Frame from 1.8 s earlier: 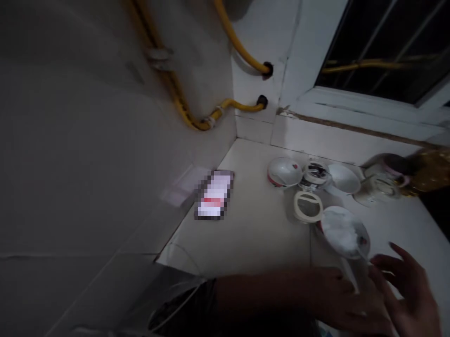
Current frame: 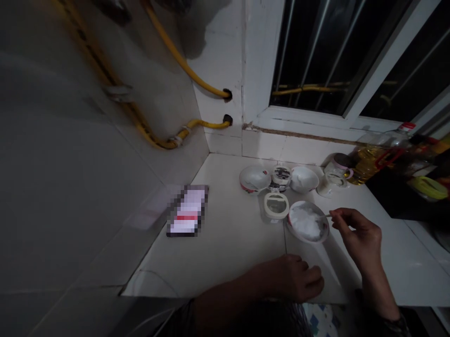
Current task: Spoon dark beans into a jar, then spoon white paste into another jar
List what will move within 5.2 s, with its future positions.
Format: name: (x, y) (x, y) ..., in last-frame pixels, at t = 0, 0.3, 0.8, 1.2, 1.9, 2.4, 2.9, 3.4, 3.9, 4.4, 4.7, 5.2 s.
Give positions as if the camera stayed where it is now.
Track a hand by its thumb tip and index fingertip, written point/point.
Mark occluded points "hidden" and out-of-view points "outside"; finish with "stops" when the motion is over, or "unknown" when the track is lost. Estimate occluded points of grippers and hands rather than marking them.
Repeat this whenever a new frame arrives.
left hand: (313, 283)/(317, 279) (312, 273)/(312, 271) (297, 245)/(303, 233) (302, 250)/(306, 238) (299, 249)/(306, 239) (297, 247)/(305, 239) (296, 245)/(303, 238) (296, 246)/(304, 238) (297, 247)/(304, 238) (297, 250)/(306, 237) (299, 252)/(310, 238) (299, 252)/(309, 241)
right hand: (331, 212)/(331, 215) (323, 207)/(324, 210) (334, 204)/(334, 208) (337, 206)/(335, 209) (332, 206)/(328, 205) (328, 206)/(326, 210) stops

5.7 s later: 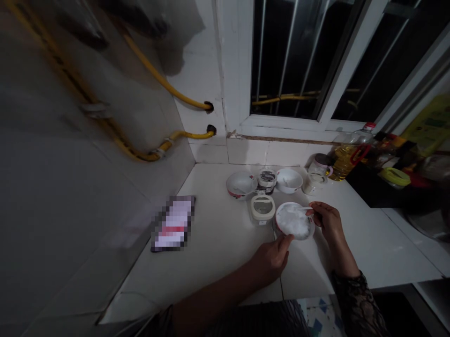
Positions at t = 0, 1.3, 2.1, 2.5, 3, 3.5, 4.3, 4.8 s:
small white plastic spoon: (304, 209) (309, 205) (308, 205) (306, 204) (277, 199) (292, 199) (305, 203) (303, 206)
right hand: (311, 204)/(310, 206) (311, 199)/(310, 207) (313, 199)/(312, 202) (312, 199)/(311, 200) (289, 194)/(286, 199) (301, 195)/(297, 199) (306, 196)/(306, 201) (306, 197)/(306, 200)

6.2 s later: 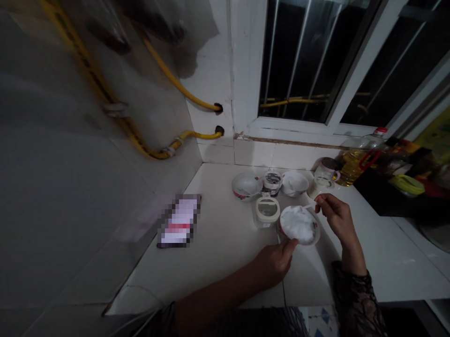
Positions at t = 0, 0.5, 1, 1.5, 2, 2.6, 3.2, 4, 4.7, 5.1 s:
small white plastic spoon: (310, 205) (308, 212) (314, 209) (295, 203) (286, 205) (305, 211) (311, 210) (312, 208) (288, 205) (309, 212)
right hand: (316, 198)/(315, 204) (312, 204)/(312, 211) (320, 200)/(319, 204) (307, 196)/(306, 200) (300, 203)/(295, 207) (309, 205)/(307, 212) (314, 201)/(313, 207) (317, 200)/(317, 203) (296, 205)/(291, 209) (313, 204)/(312, 212)

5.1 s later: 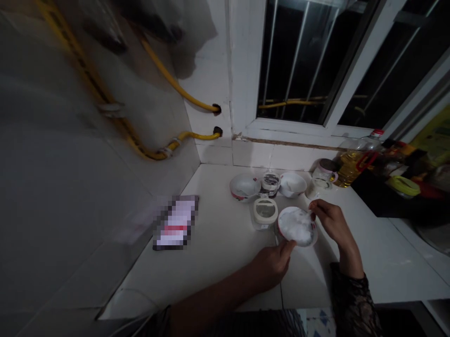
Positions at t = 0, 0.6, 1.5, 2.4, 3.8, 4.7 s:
small white plastic spoon: (307, 213) (312, 208) (311, 209) (272, 214) (311, 211) (275, 208)
right hand: (310, 205)/(310, 213) (316, 198)/(315, 204) (315, 201)/(315, 205) (284, 214)/(277, 215) (316, 202)/(316, 205) (288, 211)/(281, 212)

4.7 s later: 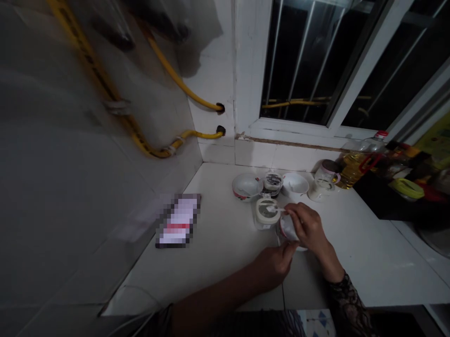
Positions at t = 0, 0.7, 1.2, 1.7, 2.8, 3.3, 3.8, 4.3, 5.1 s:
small white plastic spoon: (278, 209) (307, 210) (312, 209) (309, 212) (311, 212) (293, 205) (285, 207) (302, 216) (315, 211)
right hand: (291, 211)/(284, 213) (311, 206)/(308, 209) (318, 199)/(317, 205) (311, 204)/(311, 208) (316, 205)/(315, 207) (306, 198)/(304, 202) (301, 207)/(294, 210) (308, 210)/(303, 211) (319, 204)/(316, 205)

